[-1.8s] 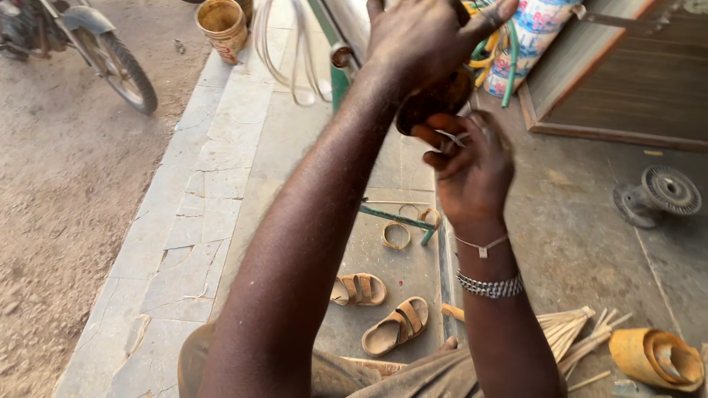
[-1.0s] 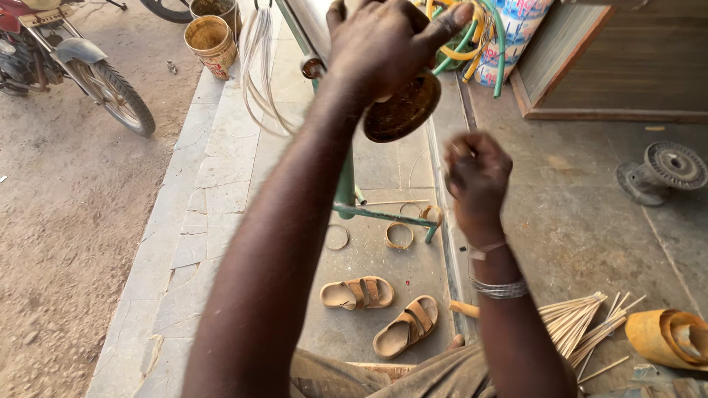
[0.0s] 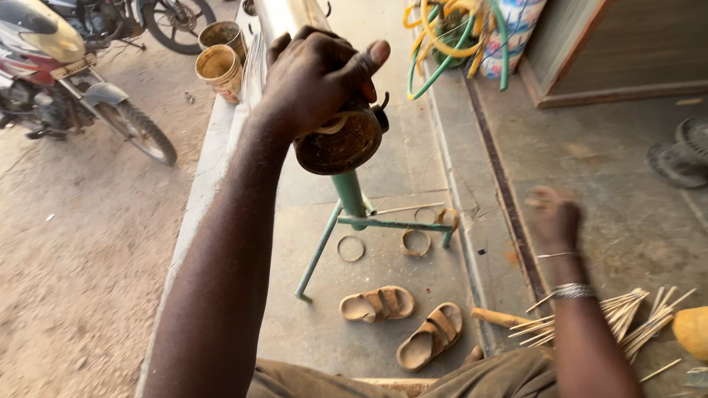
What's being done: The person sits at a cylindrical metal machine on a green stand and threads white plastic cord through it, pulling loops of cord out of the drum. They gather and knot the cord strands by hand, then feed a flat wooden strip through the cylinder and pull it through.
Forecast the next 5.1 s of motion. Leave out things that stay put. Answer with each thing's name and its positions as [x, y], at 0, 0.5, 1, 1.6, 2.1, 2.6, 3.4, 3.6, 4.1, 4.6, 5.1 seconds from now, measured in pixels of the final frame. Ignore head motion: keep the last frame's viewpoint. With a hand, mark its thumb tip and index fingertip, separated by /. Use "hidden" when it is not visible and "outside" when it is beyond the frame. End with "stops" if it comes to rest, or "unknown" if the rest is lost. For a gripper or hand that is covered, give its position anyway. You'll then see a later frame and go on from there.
steel cylinder drum: [310, 61] [277, 7] [280, 25] [279, 10] [273, 27] [279, 40] [291, 93] [285, 71] [286, 74] [291, 57] [326, 84]
left hand: [387, 54]/[362, 95] [397, 56]/[371, 81] [397, 71]/[376, 82] [397, 67]/[373, 86] [403, 84]/[370, 111] [397, 84]/[368, 105] [307, 151]/[307, 139] [313, 161]/[295, 129] [292, 163]/[290, 162] [301, 176]/[298, 175] [322, 176]/[327, 173]
right hand: [527, 194]/[535, 185] [327, 135]/[329, 134] [314, 123]/[321, 121] [330, 170]/[330, 153] [313, 165]/[305, 134] [325, 167]/[311, 140] [383, 167]/[374, 151] [326, 165]/[302, 133] [330, 143]/[327, 136] [341, 132]/[346, 141] [376, 99]/[378, 111]

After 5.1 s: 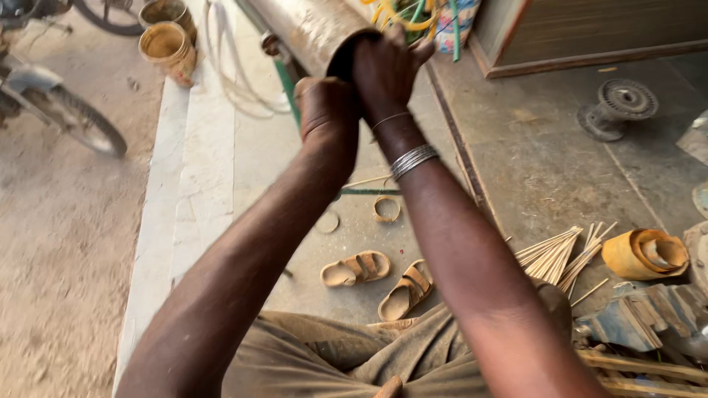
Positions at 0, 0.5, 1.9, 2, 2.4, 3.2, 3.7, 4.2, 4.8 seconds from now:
steel cylinder drum: [319, 28] [299, 45] [291, 31] [286, 25] [282, 16] [284, 29] outside outside outside
left hand: [316, 120]/[321, 117] [320, 156]/[319, 137] [318, 156]/[318, 153] [313, 156]/[313, 153] [326, 150]/[313, 132] [324, 99]/[316, 83] [291, 108]/[277, 94] [180, 59]/[126, 7] [305, 59]/[268, 12]
right hand: [365, 41]/[367, 53] [345, 126]/[323, 95] [353, 133]/[322, 101] [353, 151]/[320, 101] [369, 246]/[356, 222] [374, 280]/[361, 264] [354, 267]/[342, 252] [362, 257]/[349, 242] [377, 278]/[365, 268]

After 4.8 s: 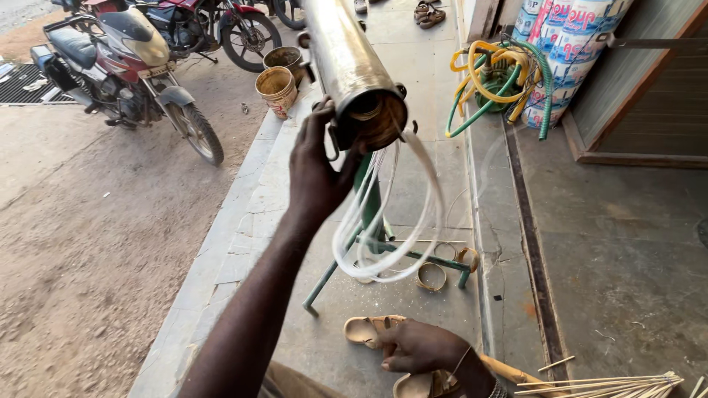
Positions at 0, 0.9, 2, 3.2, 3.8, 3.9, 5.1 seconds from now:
steel cylinder drum: [352, 66] [333, 54] [338, 66] [335, 49] [337, 65] [333, 65] hidden
left hand: [359, 145]/[333, 104] [330, 172]/[326, 165] [352, 214]/[351, 183] [344, 118]/[331, 70] [341, 150]/[333, 88] [341, 151]/[330, 89] unknown
right hand: [391, 371]/[383, 353] [366, 150]/[369, 140] [371, 161]/[378, 142] [375, 111]/[386, 78] [386, 145]/[395, 106] [382, 164]/[385, 129] outside

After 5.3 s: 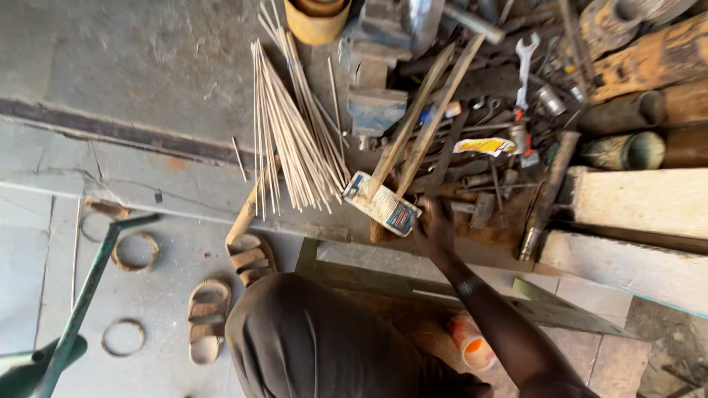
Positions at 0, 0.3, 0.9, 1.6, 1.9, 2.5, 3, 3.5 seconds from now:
flat pale wooden strip: [440, 116] [440, 116] [267, 373] hidden hidden hidden outside outside
flat tan wooden strip: [412, 119] [412, 111] outside hidden hidden hidden hidden hidden
right hand: [415, 217]/[422, 200] [403, 179]/[382, 158] [105, 293]/[77, 256] unknown

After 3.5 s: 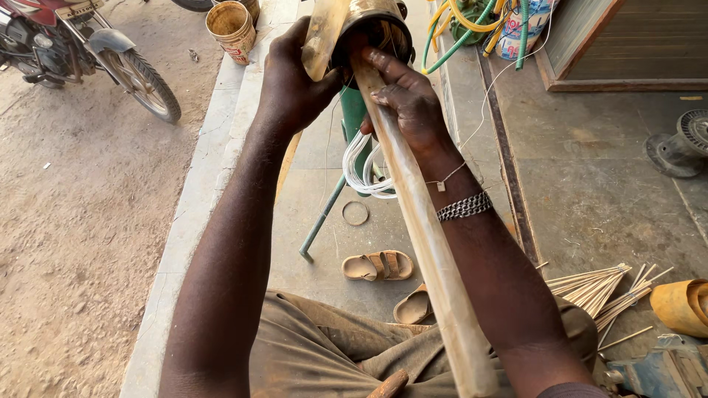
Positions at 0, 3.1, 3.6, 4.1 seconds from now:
steel cylinder drum: [371, 22] hidden hidden [358, 51]
flat tan wooden strip: [308, 94] hidden hidden [287, 140]
right hand: [380, 93]/[364, 53] [382, 137]/[382, 93] [422, 221]/[415, 193] [422, 211]/[417, 182]

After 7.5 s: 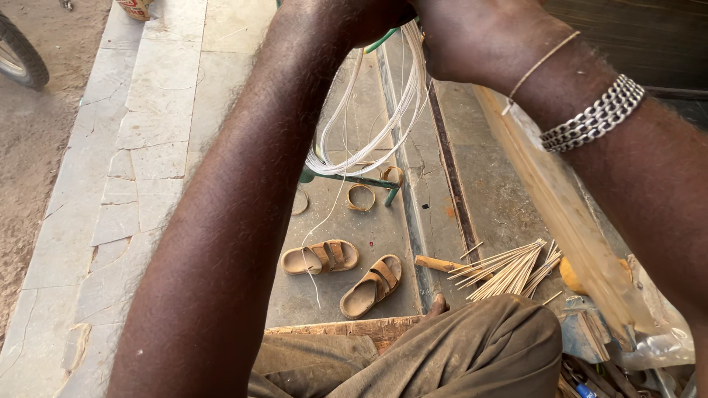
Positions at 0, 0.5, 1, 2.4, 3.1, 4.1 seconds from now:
flat tan wooden strip: [559, 210] [551, 202] [498, 184] [456, 147] hidden [475, 116]
right hand: [435, 41]/[419, 11] [430, 48]/[418, 30] [425, 65]/[416, 34] [410, 64]/[402, 36] [442, 56]/[432, 32] [423, 41]/[403, 15]

